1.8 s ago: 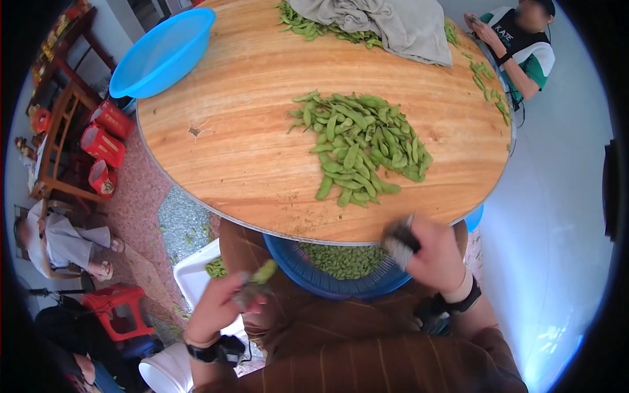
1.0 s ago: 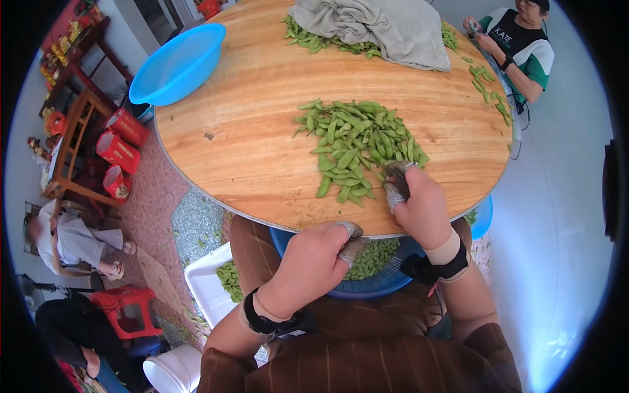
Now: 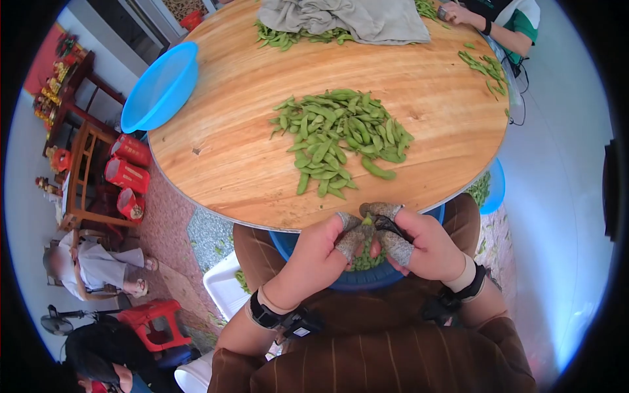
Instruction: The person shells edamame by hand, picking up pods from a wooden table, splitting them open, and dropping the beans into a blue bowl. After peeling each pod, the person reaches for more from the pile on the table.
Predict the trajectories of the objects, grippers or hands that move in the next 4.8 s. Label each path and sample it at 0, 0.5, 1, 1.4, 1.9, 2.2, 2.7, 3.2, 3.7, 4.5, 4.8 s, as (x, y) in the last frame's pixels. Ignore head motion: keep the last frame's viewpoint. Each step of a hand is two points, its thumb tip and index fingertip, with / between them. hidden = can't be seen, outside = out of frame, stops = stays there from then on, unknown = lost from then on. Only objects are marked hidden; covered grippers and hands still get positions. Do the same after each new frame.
green edamame pod: (368, 222) (370, 243) (372, 247) (304, 266) hidden hidden hidden hidden hidden hidden hidden
long green edamame pod: (377, 169) (377, 169) (377, 169) (377, 169) (363, 181) (347, 214) (365, 228) (371, 254) (368, 247) (362, 259) (376, 277)
left hand: (347, 243)/(362, 235) (364, 256)/(367, 247) (362, 251)/(370, 252) (297, 277)/(301, 279) (307, 260)/(311, 250) (349, 237)/(364, 226) (353, 255)/(369, 240) (361, 272)/(365, 275) (367, 262)/(374, 263) (345, 270)/(349, 264) (362, 289)/(367, 285)
right hand: (388, 247)/(369, 220) (388, 257)/(366, 237) (384, 263)/(380, 244) (386, 250)/(385, 237) (381, 199)/(384, 181) (378, 252)/(379, 228) (389, 258)/(375, 243) (389, 259)/(370, 258) (377, 249)/(372, 246) (381, 264)/(381, 247) (377, 264)/(372, 265)

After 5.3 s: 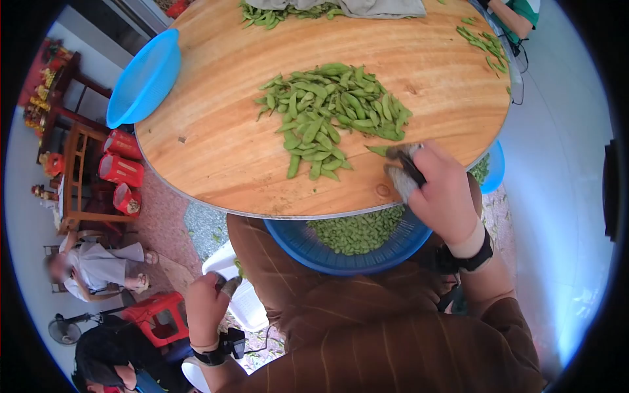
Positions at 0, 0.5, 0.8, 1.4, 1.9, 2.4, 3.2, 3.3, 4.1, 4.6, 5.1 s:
short green edamame pod: (379, 150) (370, 186) (364, 208) (375, 228) (371, 239) hidden hidden hidden hidden hidden hidden
green edamame pod: hidden hidden hidden hidden hidden hidden (324, 180) (324, 180) (361, 181) (374, 215) (391, 245)
left hand: (236, 284)/(229, 285) (354, 221)/(361, 203) (354, 229)/(365, 227) (367, 236)/(376, 236) (355, 239)/(369, 251) (332, 250)/(337, 265) (300, 241)/(302, 228) (330, 224)/(336, 210) (354, 207)/(369, 205) (362, 234)/(370, 247) (381, 263)/(389, 263)
right hand: (401, 178)/(406, 161) (400, 230)/(398, 218) (391, 237)/(385, 205) (392, 243)/(368, 221) (379, 254)/(375, 232) (375, 262)/(378, 246) (377, 148)/(389, 138) (383, 151)/(392, 138) (390, 210)/(367, 175) (398, 226)/(383, 230) (410, 258)/(385, 250)

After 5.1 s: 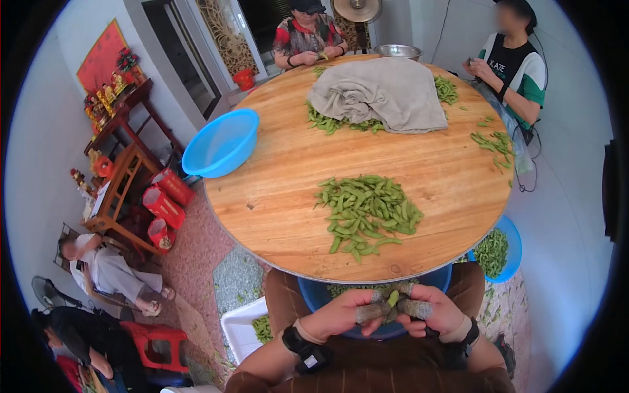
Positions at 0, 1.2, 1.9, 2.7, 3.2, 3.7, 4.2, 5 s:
green edamame pod: (393, 298) (375, 308) (371, 307) (375, 308) (377, 309) hidden hidden hidden
green edamame pod: (388, 241) (388, 241) (388, 241) (388, 241) (388, 241) (388, 241) (388, 256) (388, 280)
left hand: (385, 308)/(391, 312) (365, 320)/(369, 322) (364, 317)/(369, 322) (354, 318)/(356, 321) (370, 319)/(374, 324) (261, 316)/(253, 319) (379, 277)/(388, 259) (378, 285)/(385, 281)
right hand: (405, 306)/(389, 300) (387, 315)/(387, 304) (388, 314)/(386, 304) (391, 311)/(394, 300) (383, 308)/(382, 308) (397, 263)/(402, 252) (405, 277)/(409, 265) (407, 291)/(393, 270)

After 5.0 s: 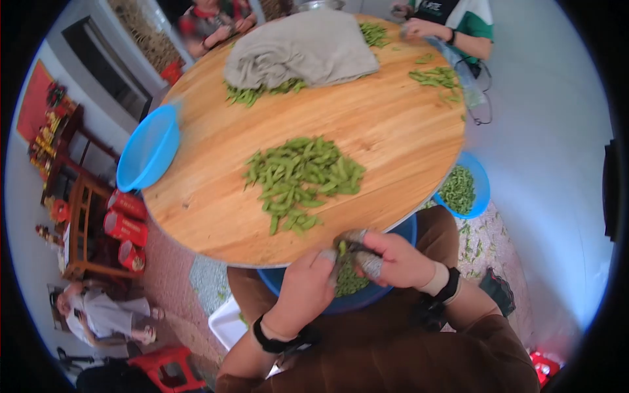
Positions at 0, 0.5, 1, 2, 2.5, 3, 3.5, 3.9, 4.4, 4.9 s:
green edamame pod: (342, 250) (334, 278) (327, 286) (335, 294) hidden hidden hidden hidden hidden hidden
green edamame pod: hidden (297, 231) (297, 231) (297, 231) (297, 231) (297, 231) (313, 221) (318, 218) (341, 231) (351, 254)
left hand: (327, 262)/(334, 255) (330, 289)/(324, 277) (327, 299)/(337, 297) (313, 306)/(318, 310) (227, 315)/(225, 303) (301, 273)/(305, 259) (310, 235)/(317, 231) (318, 243)/(317, 230) (337, 249)/(343, 239) (333, 280)/(348, 266)
right hand: (363, 263)/(341, 242) (348, 287)/(336, 284) (343, 284)/(342, 271) (347, 291)/(345, 282) (320, 222)/(327, 213) (322, 224)/(320, 211) (333, 240)/(320, 222) (336, 231)/(329, 211) (408, 183)/(408, 179) (358, 265)/(356, 250)

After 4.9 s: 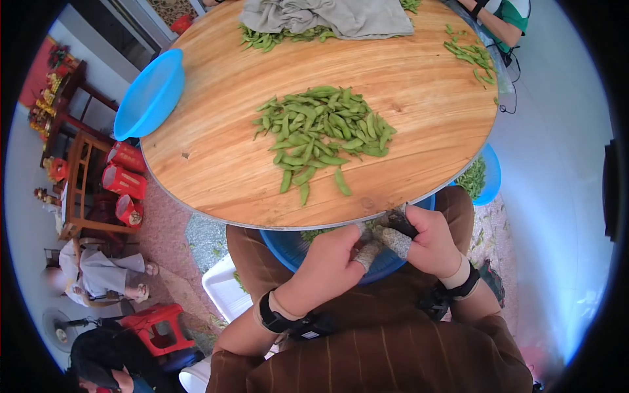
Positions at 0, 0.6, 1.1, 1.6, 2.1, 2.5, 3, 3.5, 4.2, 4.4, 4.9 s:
green edamame pod: (371, 225) (363, 232) hidden hidden hidden (353, 251) (354, 265) (326, 250) hidden hidden hidden
green edamame pod: (341, 182) (341, 182) (341, 182) (341, 182) (341, 182) (341, 182) (341, 182) (341, 182) (341, 182) (351, 195) (376, 230)
left hand: (349, 253)/(367, 238) (348, 255)/(361, 244) (330, 266)/(333, 255) (325, 254)/(338, 236) (334, 255)/(344, 233) (337, 265)/(345, 256) (344, 271)/(352, 278) (321, 259)/(330, 264) (282, 251)/(285, 234) (333, 203)/(351, 186) (371, 244)/(373, 227)
right hand: (381, 239)/(381, 222) (386, 247)/(367, 222) (366, 256)/(359, 230) (367, 250)/(357, 226) (364, 261)/(357, 249) (370, 266)/(354, 247) (370, 277)/(353, 255) (371, 255)/(370, 241) (504, 177)/(510, 174) (478, 207)/(480, 198) (418, 245)/(408, 220)

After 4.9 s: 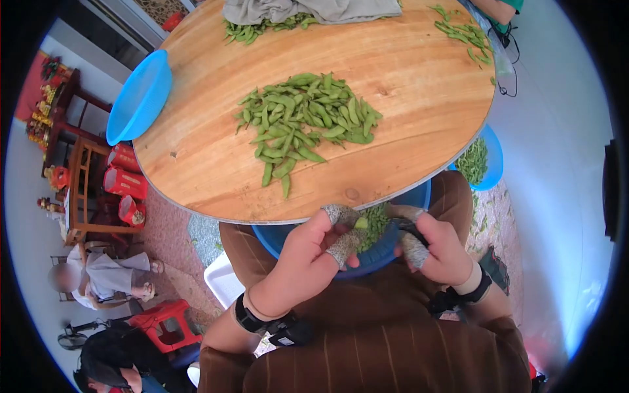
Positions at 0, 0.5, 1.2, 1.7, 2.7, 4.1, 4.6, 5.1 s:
green edamame pod: (361, 223) (350, 236) (335, 242) (338, 236) (336, 240) hidden hidden hidden
green edamame pod: (286, 185) (286, 185) (286, 185) (286, 185) (286, 185) (286, 184) (323, 241) (330, 228)
left hand: (353, 239)/(355, 220) (342, 250)/(348, 244) (329, 248)/(327, 244) (323, 247)/(323, 237) (325, 248)/(331, 230) (276, 219)/(270, 201) (315, 258)/(315, 241) (316, 247)/(330, 240)
right hand: (407, 238)/(396, 212) (374, 257)/(355, 227) (348, 245)/(337, 241) (347, 240)/(339, 239) (347, 243)/(351, 228) (332, 252)/(341, 241) (330, 229)/(335, 229) (350, 254)/(338, 235)

